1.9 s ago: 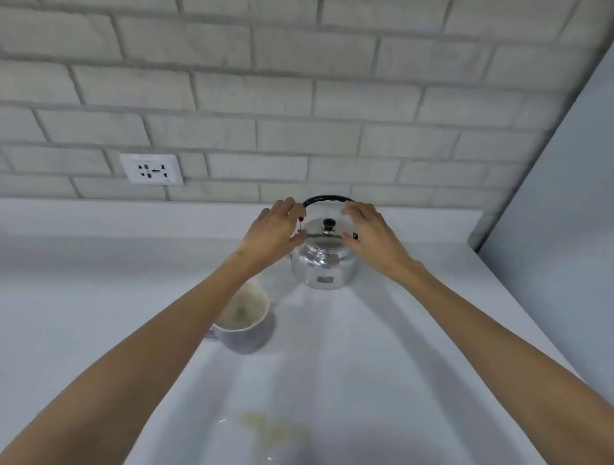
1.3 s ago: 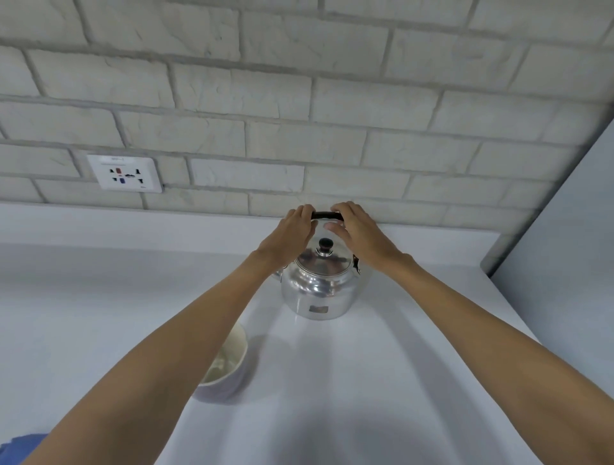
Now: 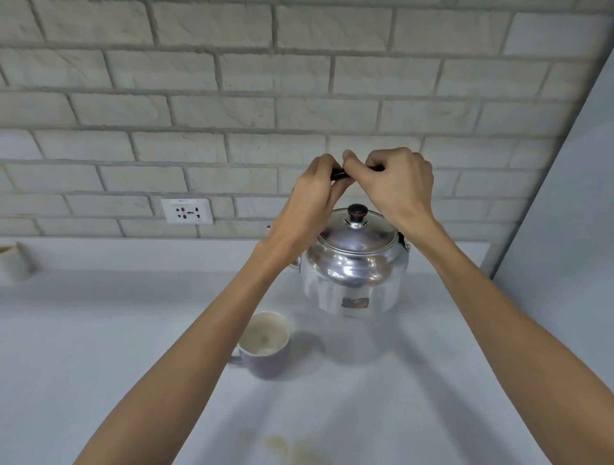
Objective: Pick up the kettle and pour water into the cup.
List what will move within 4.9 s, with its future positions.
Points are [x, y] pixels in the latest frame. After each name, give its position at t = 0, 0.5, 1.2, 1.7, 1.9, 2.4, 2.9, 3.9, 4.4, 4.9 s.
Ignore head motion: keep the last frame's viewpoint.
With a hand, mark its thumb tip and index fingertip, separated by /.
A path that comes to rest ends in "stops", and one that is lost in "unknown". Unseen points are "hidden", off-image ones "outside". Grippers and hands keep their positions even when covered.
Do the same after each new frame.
silver kettle with black handle: [355, 262] [339, 313] [345, 313] [350, 309] [352, 307] [355, 303] [361, 299] [362, 291] [358, 294] [345, 292]
left hand: [348, 174]/[338, 175] [296, 261]/[294, 255] [225, 322]/[235, 343] [233, 331]/[225, 350] [233, 333]/[226, 349] [233, 335]/[228, 347] [233, 335]/[229, 348] [233, 334]/[232, 347] [233, 334]/[228, 352] [232, 322]/[233, 341]
right hand: [348, 151]/[375, 186] [311, 223]/[347, 246] [293, 248]/[330, 254] [292, 249]/[332, 252] [294, 247]/[334, 250] [294, 242]/[335, 245] [294, 239]/[334, 241] [289, 234]/[329, 233] [284, 240]/[324, 236] [331, 193]/[368, 218]

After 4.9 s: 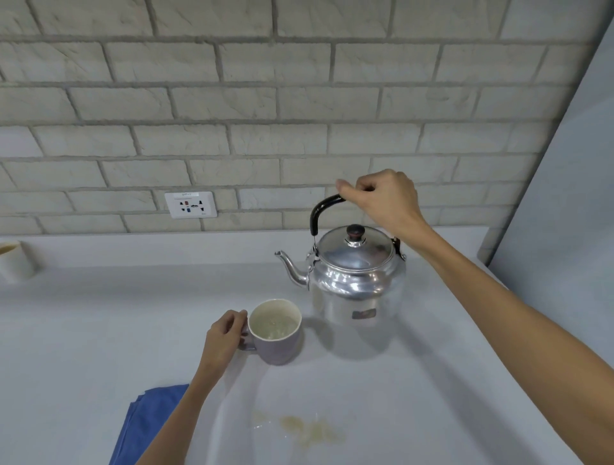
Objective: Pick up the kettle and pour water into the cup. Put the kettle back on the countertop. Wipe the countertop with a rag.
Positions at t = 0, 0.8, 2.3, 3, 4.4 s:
silver kettle with black handle: [356, 276] [348, 292] [339, 274] stops
folded blue rag: [146, 429] [146, 429] [146, 429] [146, 429] [241, 448]
left hand: [243, 313]/[245, 331] [337, 213]/[344, 237] [331, 212]/[330, 223] [258, 343]/[260, 342] [187, 446]/[199, 447]
right hand: [338, 181]/[375, 205] [345, 217]/[363, 239] [339, 220]/[343, 221] [279, 345]/[275, 347] [223, 414]/[221, 388]

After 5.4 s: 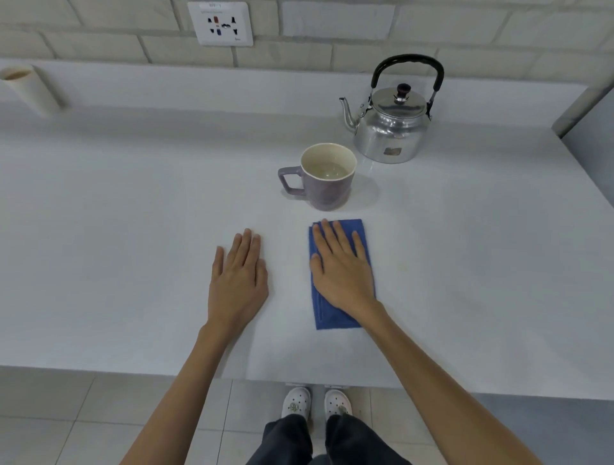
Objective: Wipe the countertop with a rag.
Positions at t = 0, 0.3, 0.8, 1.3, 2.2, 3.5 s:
folded blue rag: [340, 274] [347, 332] [374, 260] [366, 329] [346, 349] [263, 278]
left hand: [258, 259]/[252, 231] [260, 260]/[252, 232] [260, 263]/[253, 235] [266, 261]/[254, 233] [270, 263]/[253, 233] [239, 309]/[218, 286]
right hand: [317, 253]/[320, 223] [326, 309]/[324, 274] [351, 242]/[356, 212] [353, 306]/[344, 273] [324, 332]/[316, 294] [238, 230]/[241, 224]

